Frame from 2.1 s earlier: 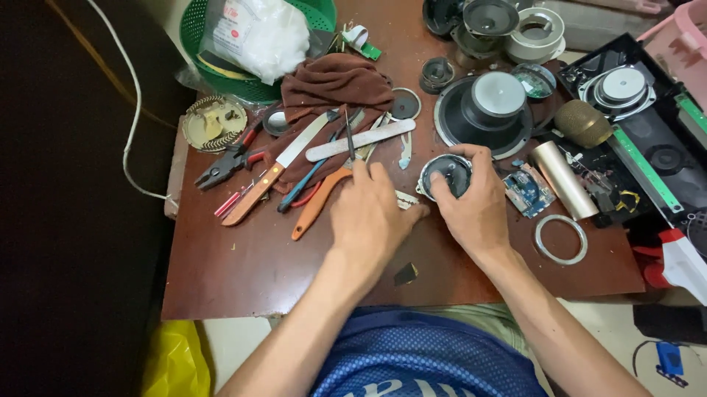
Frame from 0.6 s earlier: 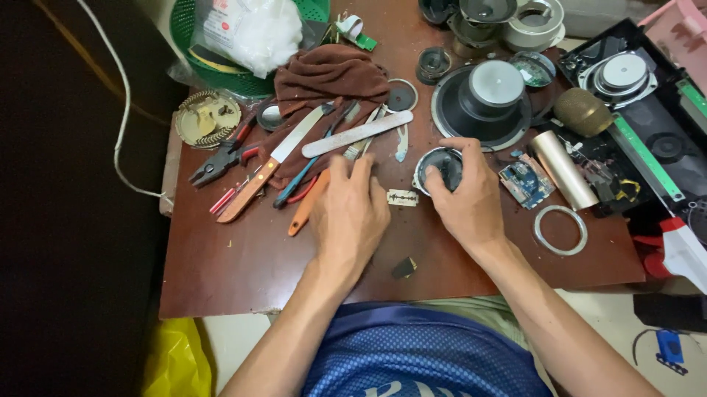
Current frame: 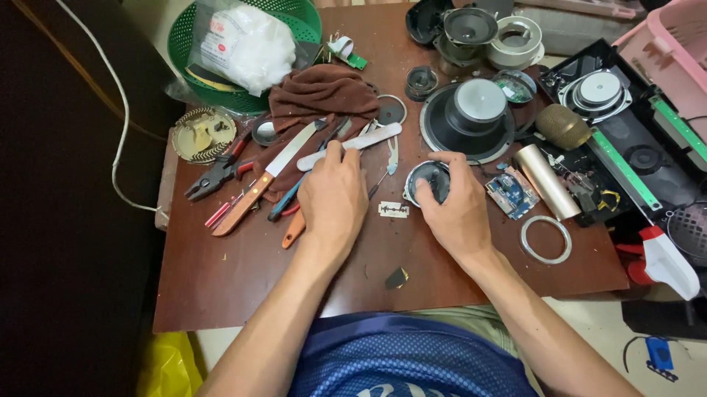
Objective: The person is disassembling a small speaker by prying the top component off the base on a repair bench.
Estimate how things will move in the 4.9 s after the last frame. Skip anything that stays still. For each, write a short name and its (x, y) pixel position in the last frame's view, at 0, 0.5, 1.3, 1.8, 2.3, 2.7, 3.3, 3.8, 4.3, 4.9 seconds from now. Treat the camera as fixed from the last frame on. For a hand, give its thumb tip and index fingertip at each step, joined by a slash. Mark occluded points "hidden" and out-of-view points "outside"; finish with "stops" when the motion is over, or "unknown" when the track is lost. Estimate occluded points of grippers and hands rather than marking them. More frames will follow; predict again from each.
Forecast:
metal tweezers: hidden hidden (387, 180) (376, 189) (386, 215) (392, 223) (388, 218) (386, 211) (384, 206) (366, 188)
left hand: (360, 178)/(350, 169) (358, 177)/(354, 174) (378, 190)/(378, 201) (397, 194)/(396, 182) (401, 209)/(405, 199) (404, 216)/(404, 213) (398, 212)/(403, 210) (402, 205)/(402, 204) (400, 201)/(401, 198) (397, 189)/(395, 189)

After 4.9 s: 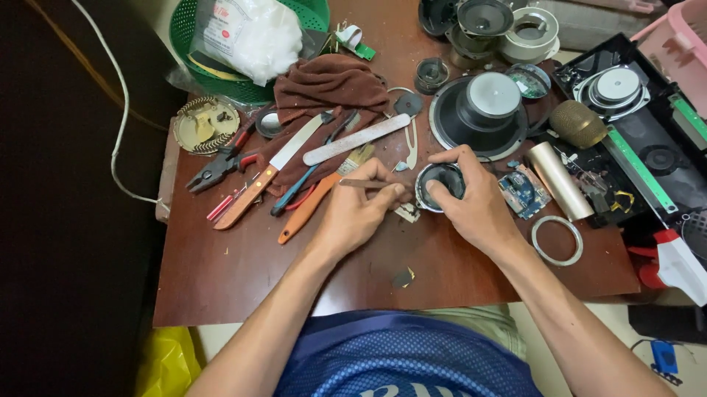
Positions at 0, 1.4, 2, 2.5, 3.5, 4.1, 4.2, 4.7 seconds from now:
small round black speaker with metal rim: (441, 186) (443, 188) (442, 187) (444, 181) (457, 179) stops
metal tweezers: (373, 184) (373, 170) (376, 188) (343, 143) (354, 135) stops
double-edge razor blade: (407, 212) (407, 212) (407, 212) (407, 212) hidden (392, 204) stops
left hand: (405, 187)/(403, 186) (404, 172)/(403, 171) (407, 188)/(407, 187) (369, 141)/(372, 155) (398, 202)/(386, 192) (379, 214)/(371, 196) (380, 215)/(370, 198) (387, 213)/(398, 192)
right hand: (433, 186)/(432, 161) (432, 188)/(427, 159) (433, 187)/(430, 160) (437, 180)/(442, 154) (447, 179)/(460, 172) (423, 188)/(430, 185) stops

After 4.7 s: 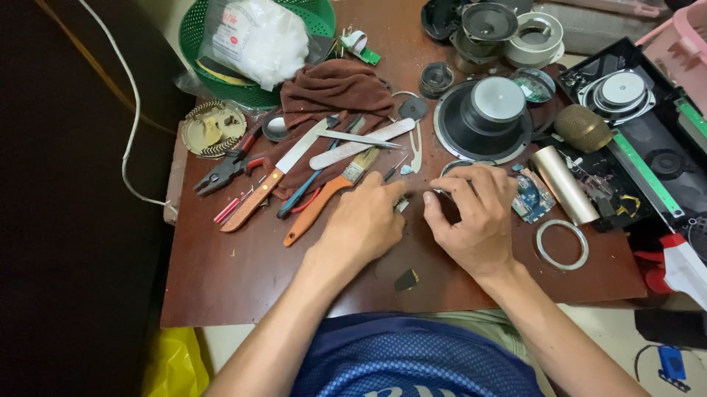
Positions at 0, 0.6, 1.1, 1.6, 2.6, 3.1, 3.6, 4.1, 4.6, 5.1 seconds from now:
double-edge razor blade: (401, 204) (401, 206) (389, 205) (394, 200) (392, 202) (393, 202) (399, 197) (397, 195) (392, 190) (387, 185)
small thin black screwdriver: (392, 171) (401, 168) (387, 173) (391, 170) (364, 214) (364, 210) (378, 198) (396, 182) (383, 162) (383, 162)
left hand: (392, 215)/(402, 194) (391, 221)/(403, 187) (374, 203)/(372, 195) (390, 185)/(374, 176) (350, 210)/(361, 213) (351, 205)/(364, 208) (331, 183)/(337, 171) (390, 203)/(393, 198) (373, 189)/(377, 188) (381, 198)/(388, 192)
right hand: (428, 191)/(434, 186) (431, 189)/(434, 187) (392, 226)/(388, 194) (397, 221)/(398, 202) (390, 221)/(393, 201) (386, 220)/(394, 200) (411, 200)/(404, 198) (409, 200)/(408, 184) (387, 215)/(392, 199) (446, 170)/(469, 159)

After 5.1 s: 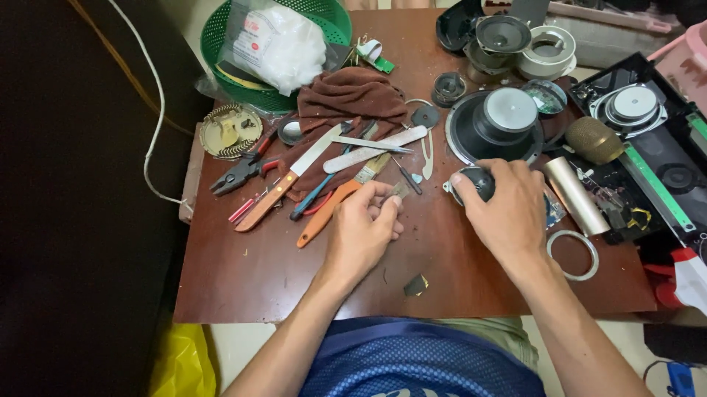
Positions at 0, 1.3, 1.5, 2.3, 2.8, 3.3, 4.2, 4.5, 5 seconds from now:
small round black speaker with metal rim: (472, 185) (462, 202) (458, 201) (451, 199) stops
double-edge razor blade: (400, 191) (425, 178) (423, 179) (424, 185) (423, 188) stops
left hand: (394, 202)/(401, 197) (421, 185)/(427, 173) (418, 187)/(424, 174) (420, 188)/(418, 189) (422, 195)/(417, 190) (423, 198)/(416, 197) stops
right hand: (458, 178)/(480, 167) (436, 210)/(475, 176) (438, 204)/(466, 179) (440, 192)/(444, 175) (446, 181)/(455, 174) stops

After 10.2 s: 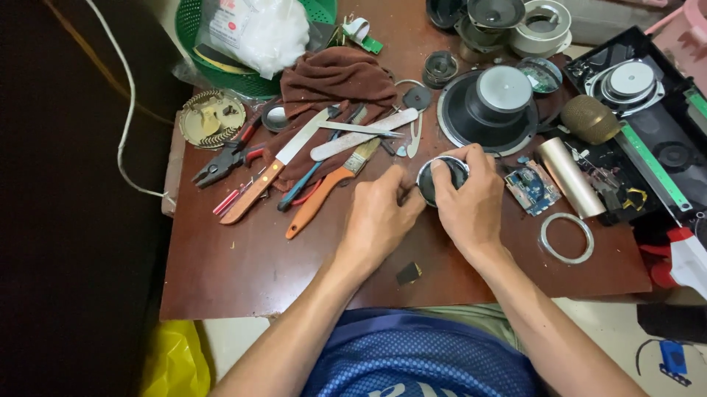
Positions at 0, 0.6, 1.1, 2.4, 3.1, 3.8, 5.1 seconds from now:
right hand: (439, 165)/(447, 159) (438, 164)/(448, 161) (436, 165)/(446, 161) (440, 165)/(447, 162) (431, 213)/(448, 152) stops

